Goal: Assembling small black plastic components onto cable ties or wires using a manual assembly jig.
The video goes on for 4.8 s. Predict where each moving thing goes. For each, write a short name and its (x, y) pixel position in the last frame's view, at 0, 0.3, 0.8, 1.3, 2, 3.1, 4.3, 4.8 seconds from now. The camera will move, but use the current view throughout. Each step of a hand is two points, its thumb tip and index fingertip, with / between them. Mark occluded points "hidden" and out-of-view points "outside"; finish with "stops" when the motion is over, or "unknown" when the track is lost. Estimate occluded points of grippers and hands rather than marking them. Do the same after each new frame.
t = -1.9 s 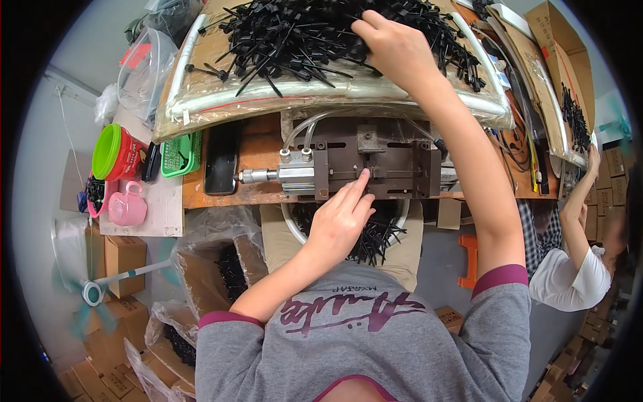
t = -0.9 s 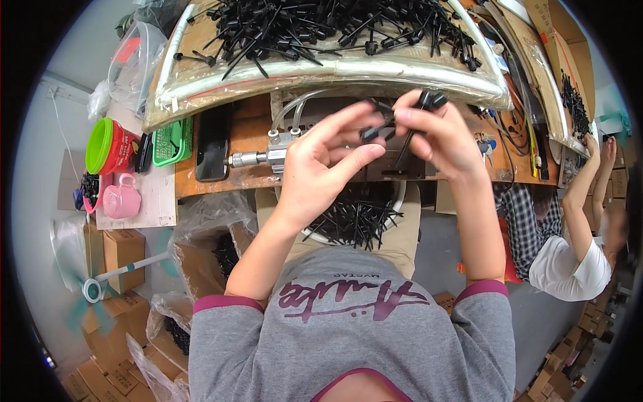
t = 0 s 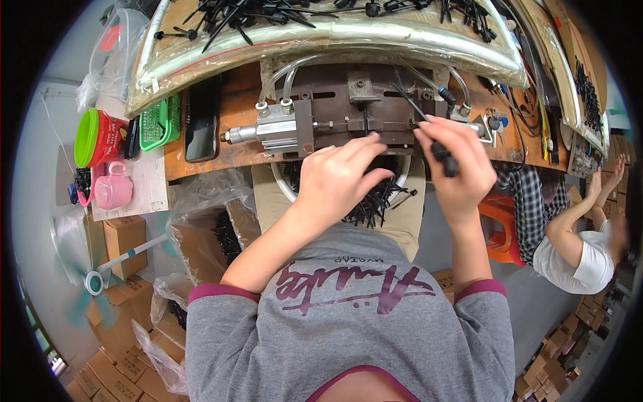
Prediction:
white plastic colander basket: (347, 176) (347, 176) (347, 176) (347, 176) (347, 176) (347, 176) (339, 182) (304, 175)
heap of black cable ties: (362, 196) (362, 196) (362, 196) (362, 196) (362, 196) (362, 196) (339, 181) (309, 169)
small bunch of black cable ties: (434, 141) (403, 152) (458, 131) (413, 159) (416, 159) hidden hidden hidden
black cable tie with knob head: hidden (392, 155) (367, 118) hidden hidden hidden hidden hidden
left hand: (380, 175)/(379, 153) (388, 169)/(389, 143) (365, 166)/(369, 151) (393, 165)/(390, 148) (364, 168)/(367, 153) (280, 171)/(265, 159) (290, 165)/(284, 155) (253, 145)/(250, 139)
right hand: (424, 136)/(428, 123) (406, 146)/(402, 126) (437, 128)/(438, 113) (389, 145)/(381, 128) (398, 175)/(412, 151) (369, 220)/(393, 181) (418, 145)/(413, 142) (393, 111)/(388, 104)

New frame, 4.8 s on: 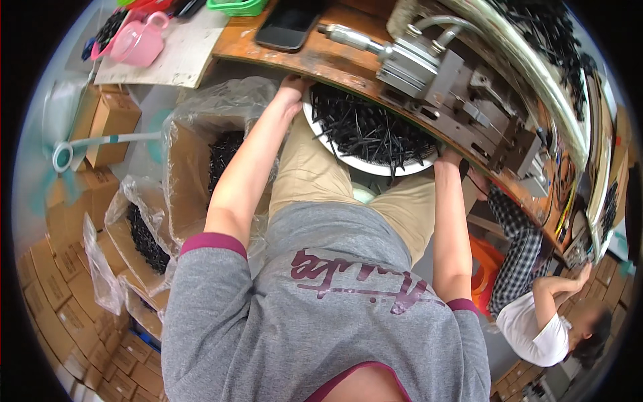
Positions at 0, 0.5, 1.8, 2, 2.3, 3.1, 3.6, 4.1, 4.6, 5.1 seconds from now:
white plastic colander basket: (372, 127) (282, 103) (206, 183) (186, 187) (166, 217) (330, 192) (358, 150) (406, 152) (400, 167) (399, 152)
heap of black cable ties: (372, 126) (287, 100) (189, 166) (189, 166) (189, 166) hidden hidden hidden hidden hidden
left hand: (313, 74)/(312, 67) (230, 88)/(228, 78) (200, 174)/(205, 185) (152, 176)/(165, 191) (109, 227)/(127, 224) (299, 268)/(292, 224) (350, 205)/(348, 195) (376, 177)/(377, 174) (368, 179)/(380, 156) (372, 175)/(386, 167)
right hand: (462, 121)/(457, 113) (380, 62)/(372, 58) (231, 156)/(234, 152) (294, 133)/(295, 134) (340, 147)/(339, 148) (428, 193)/(430, 188) (425, 148)/(429, 143) (424, 185)/(435, 175) (350, 217)/(353, 191) (357, 204)/(361, 182)

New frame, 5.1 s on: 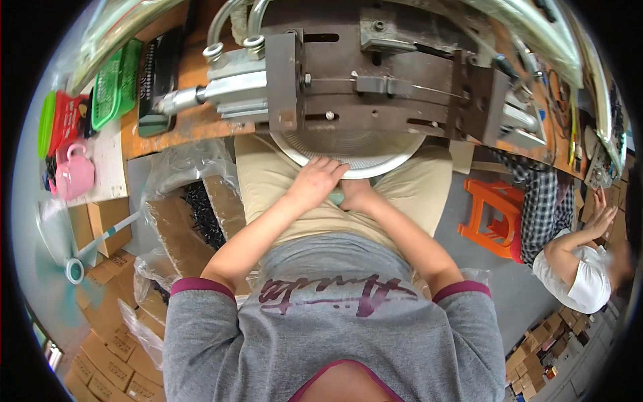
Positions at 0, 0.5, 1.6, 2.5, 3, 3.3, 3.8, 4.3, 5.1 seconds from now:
white plastic colander basket: (349, 148) (353, 159) (361, 168) stops
small bunch of black cable ties: hidden hidden hidden (551, 156) (484, 155) (474, 161) (545, 147) (419, 140) (392, 111)
black cable tie with knob head: hidden hidden hidden hidden hidden (432, 112) (383, 78) (384, 107) hidden
left hand: (335, 181)/(345, 167) (358, 224)/(362, 197) unknown
right hand: (340, 209)/(337, 184) (397, 243)/(390, 217) unknown

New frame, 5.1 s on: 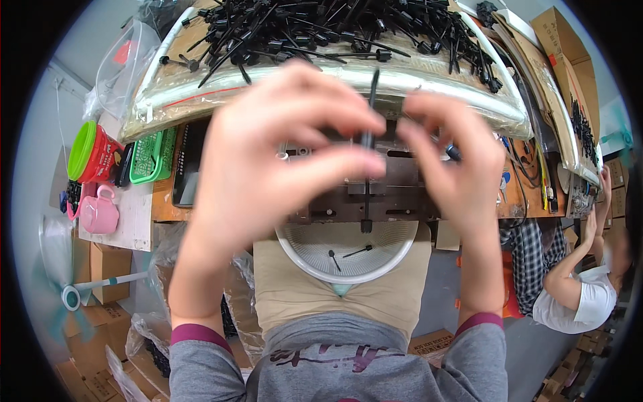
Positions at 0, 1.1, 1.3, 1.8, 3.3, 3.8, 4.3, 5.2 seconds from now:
black cable tie with knob head: hidden (389, 172) (381, 206) (377, 183) hidden hidden hidden hidden
black cable tie with knob head: hidden (433, 193) (455, 188) (447, 196) (370, 220) hidden hidden hidden
black cable tie with knob head: hidden hidden hidden hidden (381, 127) (376, 176) (372, 177) (369, 196)
small bunch of black cable ties: hidden hidden hidden hidden hidden hidden (398, 46) (450, 169)
left hand: (367, 164)/(375, 130) (381, 189)/(363, 125) (368, 236)/(371, 206) (370, 241)/(374, 225) (373, 167)/(389, 138) (365, 246)/(374, 226) (370, 237)/(374, 222) (371, 226)/(375, 184)
right hand: (405, 130)/(413, 107) (454, 184)/(439, 167) (471, 198)/(462, 164) (442, 228)/(450, 191) (387, 196)/(397, 176) (345, 16)/(349, 9) (398, 50)/(390, 34) (431, 163)/(426, 141)

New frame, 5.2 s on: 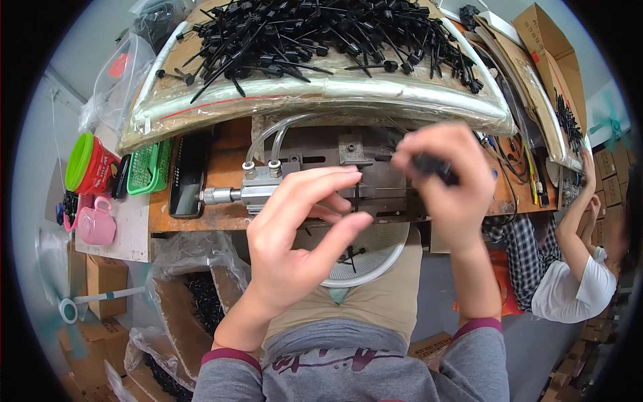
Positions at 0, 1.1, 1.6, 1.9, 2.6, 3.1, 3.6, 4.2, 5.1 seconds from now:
small bunch of black cable ties: (432, 167) (429, 225) (406, 220) (420, 223) (410, 236) (455, 235) (403, 202) (359, 183) hidden
black cable tie with knob head: hidden hidden (366, 221) (359, 189) (360, 199) hidden hidden hidden hidden
black cable tie with knob head: hidden hidden hidden hidden (391, 213) (360, 185) (357, 199) hidden hidden
left hand: (361, 225)/(361, 184) (358, 241)/(359, 223) (365, 267)/(370, 242) (359, 244)/(363, 225) (385, 263)/(395, 241) (359, 241)/(362, 221) (379, 251)/(386, 233) (359, 239)/(361, 224) (373, 254)/(369, 202)
right hand: (414, 163)/(408, 143) (414, 218)/(423, 201) (401, 229)/(403, 205) (411, 215)/(414, 198) (407, 219)/(383, 193) (472, 229)/(433, 255) (398, 196)/(385, 202) (355, 48)/(375, 35) (457, 16)/(442, 17)

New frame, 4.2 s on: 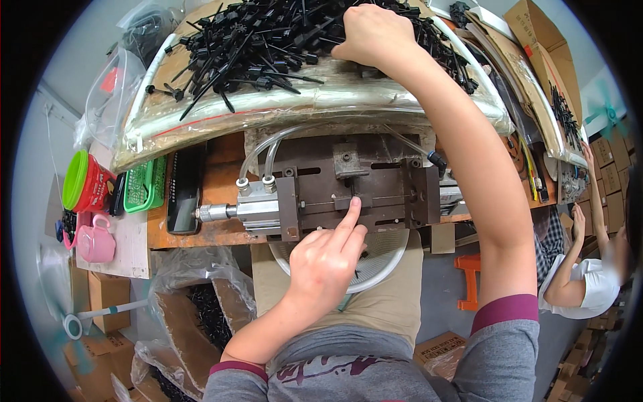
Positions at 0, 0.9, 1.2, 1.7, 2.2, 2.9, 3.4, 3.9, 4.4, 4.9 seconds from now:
small bunch of black cable ties: hidden (448, 29) (426, 144) (447, 180) (423, 215) (470, 209) (391, 217) (432, 221) (385, 225) (353, 213)
black cable tie with knob head: hidden hidden (379, 195) (354, 200) (353, 217) hidden hidden hidden hidden hidden
black cable tie with knob head: hidden hidden hidden hidden (392, 260) (354, 193) hidden hidden hidden hidden
black cable tie with knob head: hidden hidden hidden hidden hidden hidden (377, 255) (353, 198) (353, 193) hidden
left hand: (357, 249)/(358, 234) (372, 265)/(364, 214) (361, 237)/(352, 175) (352, 256)/(356, 239) (383, 280)/(386, 253) (355, 246)/(356, 231) (362, 279)/(367, 236) (352, 252)/(358, 235) (348, 250)/(354, 233) (299, 289)/(301, 281)
right hand: (343, 54)/(362, 39) (446, 16)/(430, 17) (433, 127)/(407, 124) (455, 173)/(436, 165) (428, 218)/(412, 210) (444, 207)/(450, 192) (383, 232)/(374, 211) (423, 233)/(440, 190) (384, 248)/(389, 231) (362, 245)/(360, 233)

